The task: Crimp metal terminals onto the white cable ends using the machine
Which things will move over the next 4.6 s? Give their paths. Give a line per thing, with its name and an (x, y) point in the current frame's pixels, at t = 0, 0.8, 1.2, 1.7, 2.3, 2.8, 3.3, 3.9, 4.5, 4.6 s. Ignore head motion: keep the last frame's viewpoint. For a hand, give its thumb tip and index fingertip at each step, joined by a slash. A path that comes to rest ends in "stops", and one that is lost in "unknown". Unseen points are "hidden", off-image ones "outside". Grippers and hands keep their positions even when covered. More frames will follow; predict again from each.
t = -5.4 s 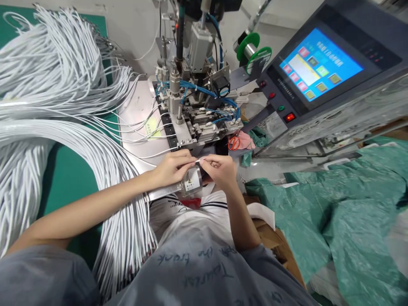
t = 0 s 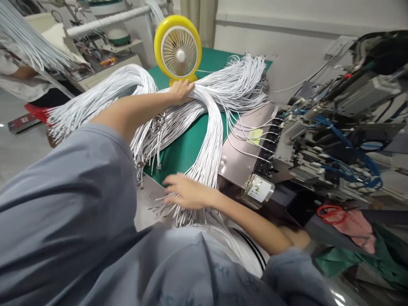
bundle of white cables: (191, 91) (210, 104) stops
single white cable: hidden hidden (213, 185) (283, 194) (307, 177) (298, 177) (295, 177) (286, 175) (282, 175) (282, 174)
left hand: (197, 99)/(193, 85) (178, 138)/(188, 129) (167, 154)/(170, 146) (287, 199)/(289, 191) (291, 183)/(289, 190) (282, 181)/(284, 186) (276, 179)/(278, 185) (268, 178)/(265, 182) (261, 175)/(272, 181) (261, 175)/(271, 181)
right hand: (170, 194)/(175, 184) (215, 188)/(215, 179) (209, 182)/(205, 182) (266, 195)/(264, 191) (296, 185)/(288, 183) (291, 185)/(286, 188) (289, 184)/(284, 191) (287, 185)/(280, 183) (278, 180)/(274, 183) (277, 181)/(274, 183)

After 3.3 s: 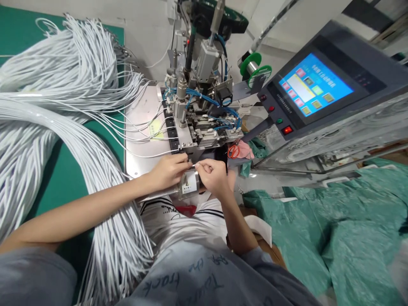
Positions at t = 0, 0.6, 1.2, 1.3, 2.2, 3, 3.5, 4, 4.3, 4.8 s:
single white cable: (193, 165) (189, 159) (188, 161) (188, 161) (187, 161) (186, 161) (175, 154) (171, 152) stops
single white cable: hidden hidden hidden hidden hidden hidden (138, 215) (195, 175) (198, 171) (196, 171)
left hand: (186, 167)/(191, 169) (183, 164)/(184, 167) (178, 164)/(189, 162) (177, 164)/(189, 161) (180, 164)/(189, 161) (172, 164)/(173, 168) (167, 156)/(171, 155) (197, 177)/(198, 176) (196, 172)/(198, 177) (195, 172)/(198, 176)
right hand: (197, 164)/(197, 172) (199, 159)/(195, 160) (192, 158)/(192, 161) (192, 159)/(192, 161) (192, 159)/(192, 162) (191, 155)/(194, 162) (139, 216)/(137, 217) (191, 182)/(193, 182) (202, 169)/(203, 168) (200, 169)/(194, 174)

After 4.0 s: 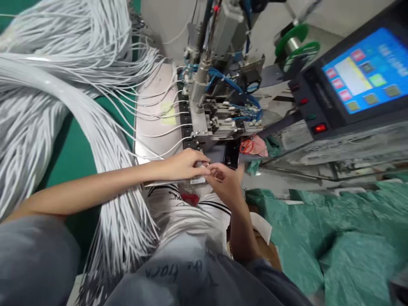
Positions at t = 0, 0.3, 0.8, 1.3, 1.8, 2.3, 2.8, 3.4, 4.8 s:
single white cable: (209, 167) (213, 164) (212, 164) (210, 165) (207, 160) (203, 152) (203, 151) (202, 151) (190, 142)
left hand: (212, 170)/(212, 169) (213, 165)/(213, 170) (212, 165)/(213, 170) (208, 165)/(208, 173) (203, 160)/(203, 163) (196, 154)/(194, 156) (189, 154)/(201, 151) (191, 154)/(201, 151) (180, 143)/(182, 145)
right hand: (203, 175)/(206, 175) (220, 162)/(220, 162) (217, 163)/(209, 166) (214, 162)/(210, 166) (212, 157)/(213, 168) (210, 151)/(206, 152) (206, 149)/(204, 152) (205, 148)/(204, 152) (147, 196)/(146, 200)

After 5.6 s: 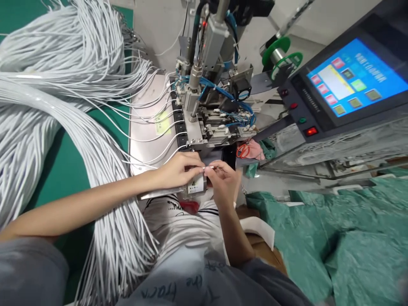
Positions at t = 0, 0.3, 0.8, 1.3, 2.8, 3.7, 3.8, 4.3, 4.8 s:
single white cable: (205, 168) (205, 167) (203, 167) (202, 165) (196, 160) (197, 160) (197, 160) (192, 160) (185, 150)
left hand: (203, 169)/(206, 173) (203, 168)/(206, 175) (200, 168)/(203, 173) (195, 165)/(197, 168) (187, 162)/(195, 160) (184, 162)/(194, 159) (184, 162)/(194, 159) (178, 163)/(178, 166) (172, 151)/(177, 149)
right hand: (205, 167)/(208, 167) (208, 166)/(204, 164) (206, 168)/(203, 173) (205, 163)/(204, 174) (201, 157)/(201, 161) (201, 154)/(200, 157) (200, 154)/(200, 158) (200, 154)/(201, 161) (150, 206)/(147, 207)

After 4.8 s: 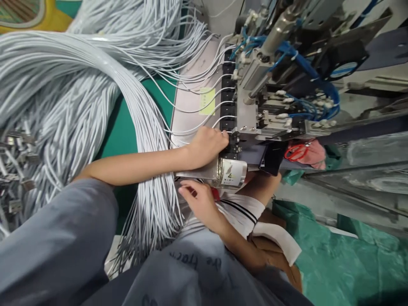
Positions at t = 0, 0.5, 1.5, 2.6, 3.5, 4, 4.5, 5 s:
single white cable: (226, 139) (218, 137) stops
single white cable: (178, 188) (242, 185) (267, 176) (262, 164) (249, 148) (243, 150) (227, 137) (223, 132)
single white cable: hidden hidden hidden hidden hidden hidden (180, 188) (200, 195)
left hand: (215, 138)/(220, 137) (256, 193)/(253, 190) (252, 171)/(252, 178) (250, 166)/(243, 171) (227, 154)/(238, 151) (219, 154)/(217, 157) (215, 137)/(215, 141) (253, 187)/(250, 189)
right hand: (184, 188)/(182, 189) (217, 188)/(214, 187) (259, 170)/(255, 168) (260, 159)/(251, 166) (246, 149)/(243, 155) (244, 147)/(242, 156) (184, 189)/(181, 192) (192, 188)/(187, 193)

